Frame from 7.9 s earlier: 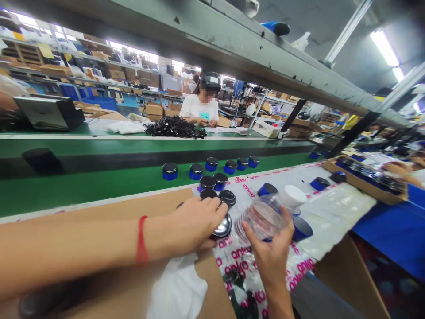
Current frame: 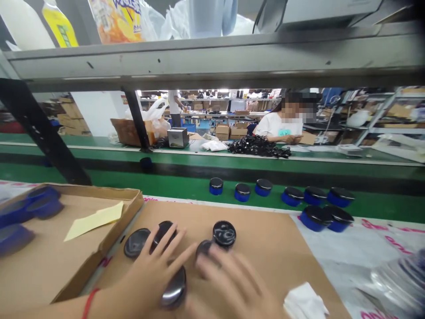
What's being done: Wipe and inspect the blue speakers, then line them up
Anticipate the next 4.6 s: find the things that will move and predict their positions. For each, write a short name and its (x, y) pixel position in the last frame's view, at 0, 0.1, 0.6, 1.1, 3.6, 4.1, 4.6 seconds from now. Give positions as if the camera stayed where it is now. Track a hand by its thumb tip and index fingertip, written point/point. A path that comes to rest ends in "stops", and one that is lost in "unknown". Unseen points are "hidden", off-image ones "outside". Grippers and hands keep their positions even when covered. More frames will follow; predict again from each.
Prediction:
blue speaker with black top: (216, 186) (216, 186) (216, 186) (214, 185) (236, 207) (227, 191) (223, 183)
blue speaker with black top: (137, 243) (139, 242) (143, 219) (147, 198) stops
blue speaker with black top: (163, 236) (167, 236) (152, 220) (155, 216) stops
blue speaker with black top: (173, 285) (174, 273) (132, 226) stops
blue speaker with black top: (206, 255) (206, 255) (174, 229) (152, 243) stops
blue speaker with black top: (224, 235) (225, 234) (178, 220) stops
left hand: outside/(193, 249) (167, 298)/(193, 244) (144, 234)/(156, 201) (223, 190)/(223, 181) (234, 209)/(238, 204) (223, 212)/(232, 187) (221, 200)/(234, 186)
right hand: outside/(209, 263) (219, 314)/(209, 234) (168, 275)/(164, 219) (242, 266)/(237, 241) (263, 199)/(257, 169) unknown

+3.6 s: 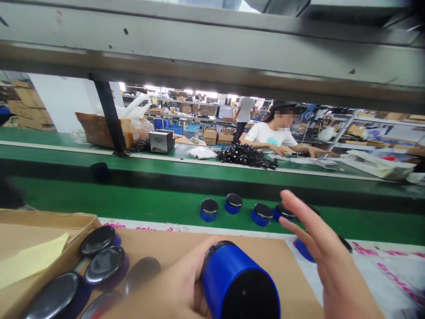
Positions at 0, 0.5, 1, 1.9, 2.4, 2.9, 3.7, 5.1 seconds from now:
blue speaker with black top: (239, 282) (225, 261) (225, 268) (218, 251) (179, 232) (128, 208) (230, 297) (232, 275)
left hand: (235, 285)/(237, 259) outside/(229, 233) unknown

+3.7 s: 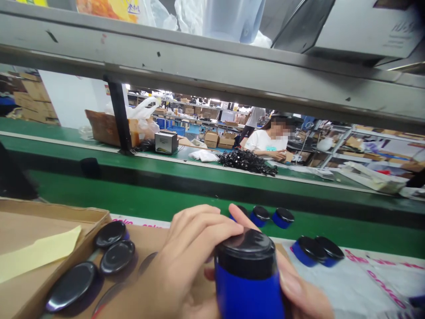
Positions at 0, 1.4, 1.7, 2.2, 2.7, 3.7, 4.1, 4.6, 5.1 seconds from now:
blue speaker with black top: (248, 276) (250, 256) (249, 253) (247, 251) (245, 253) (242, 246) (238, 244) (230, 236) (234, 266)
left hand: (218, 265)/(244, 238) (248, 300)/(253, 250) (246, 295)/(251, 248) (250, 297)/(254, 239) (246, 293)/(251, 245) (240, 278)/(242, 246) (238, 268)/(241, 244) (214, 259)/(225, 218) (237, 275)/(246, 243)
right hand: (282, 266)/(235, 215) (244, 232)/(234, 205) (251, 245)/(231, 212) unknown

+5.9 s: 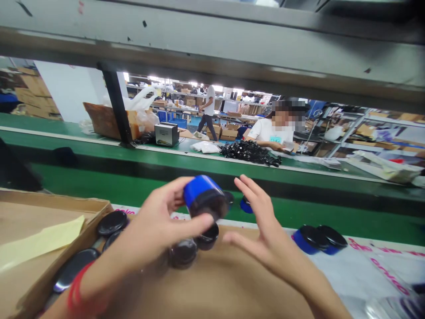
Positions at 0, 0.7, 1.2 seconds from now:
blue speaker with black top: (205, 198) (177, 177) (173, 178)
blue speaker with black top: (224, 197) (224, 197) (199, 200)
blue speaker with black top: (227, 199) (222, 200) (231, 209)
left hand: (218, 217)/(206, 185) (182, 174)/(178, 170) (205, 197)/(205, 190)
right hand: (223, 231)/(235, 182) (225, 204)/(225, 193) (230, 214)/(232, 201)

